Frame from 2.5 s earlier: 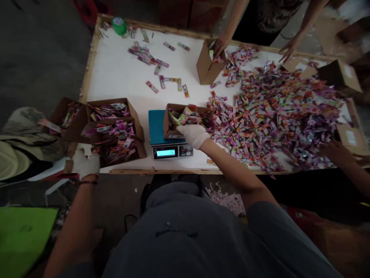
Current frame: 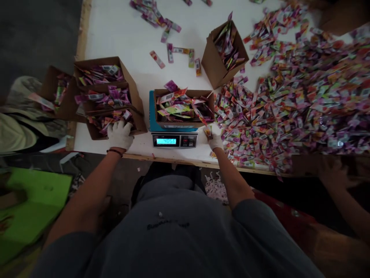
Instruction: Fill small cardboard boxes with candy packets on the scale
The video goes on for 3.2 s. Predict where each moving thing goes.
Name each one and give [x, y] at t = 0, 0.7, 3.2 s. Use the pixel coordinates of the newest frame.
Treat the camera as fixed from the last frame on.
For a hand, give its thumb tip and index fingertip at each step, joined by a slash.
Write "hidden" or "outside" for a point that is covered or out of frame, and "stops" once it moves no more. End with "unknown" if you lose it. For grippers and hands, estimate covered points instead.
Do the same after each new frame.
small cardboard box of candy: [184, 107] [184, 107] [107, 139]
small cardboard box of candy: [114, 123] [110, 124] [86, 93]
left hand: [131, 136]/[133, 129] [133, 136]/[134, 128] [119, 148]/[123, 149]
right hand: [207, 140]/[207, 137] [215, 118]/[214, 106] unknown

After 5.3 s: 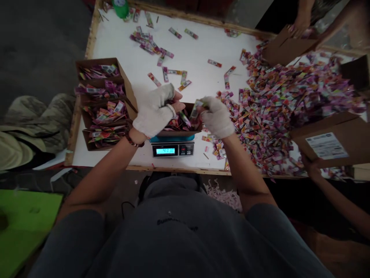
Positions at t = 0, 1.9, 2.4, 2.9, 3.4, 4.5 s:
small cardboard box of candy: [180, 120] hidden [117, 159] [116, 157] [105, 156] [105, 156]
small cardboard box of candy: hidden [220, 85] hidden hidden [177, 126] [177, 126]
right hand: [192, 109]/[191, 108] [231, 110]/[232, 108] unknown

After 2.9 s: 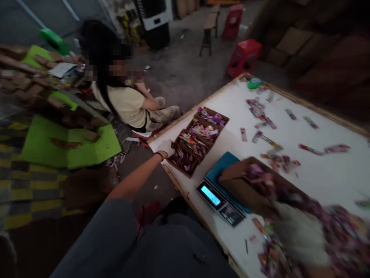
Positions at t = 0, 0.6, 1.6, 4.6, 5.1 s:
small cardboard box of candy: [184, 160] [225, 142] stops
small cardboard box of candy: hidden [256, 185] [256, 185] [187, 173] [195, 159]
left hand: [174, 150]/[173, 145] [229, 158]/[231, 156] [308, 223]/[305, 218] unknown

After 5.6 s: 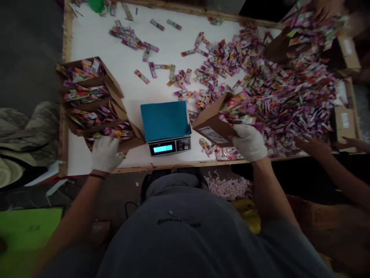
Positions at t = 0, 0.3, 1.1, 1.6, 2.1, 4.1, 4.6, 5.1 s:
small cardboard box of candy: [113, 135] [103, 137] [96, 136] stops
small cardboard box of candy: [202, 131] [169, 119] [168, 120] [168, 120] [168, 120] hidden [106, 156] [96, 163]
small cardboard box of candy: hidden hidden [289, 46] [289, 46] [289, 46] hidden [217, 86] [167, 118]
left hand: [121, 148]/[114, 139] [112, 146]/[115, 147] [156, 113]/[144, 90] [182, 108]/[189, 103] [157, 102]/[158, 91] unknown

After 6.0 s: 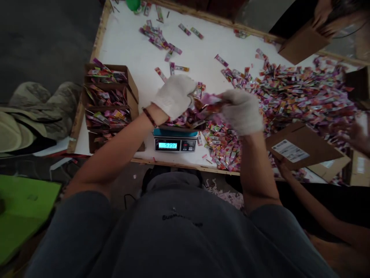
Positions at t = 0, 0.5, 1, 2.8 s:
small cardboard box of candy: [106, 141] [106, 141] [116, 142] [113, 112]
left hand: [187, 95]/[191, 98] [167, 96]/[169, 87] [127, 155]/[130, 151] [139, 126]/[138, 120]
right hand: [219, 106]/[212, 102] [188, 114]/[188, 96] [186, 101]/[181, 101] [255, 124]/[255, 114]

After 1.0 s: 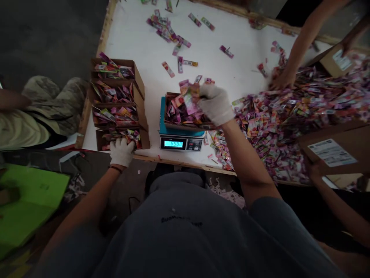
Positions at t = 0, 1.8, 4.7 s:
small cardboard box of candy: [121, 139] [119, 109] [119, 109]
small cardboard box of candy: [188, 112] [188, 112] [125, 132]
small cardboard box of candy: hidden [335, 53] [185, 118]
left hand: [133, 152]/[135, 148] [145, 123]/[144, 117] [135, 142]/[135, 137]
right hand: [194, 98]/[189, 98] [268, 125]/[268, 114] [201, 125]/[198, 131]

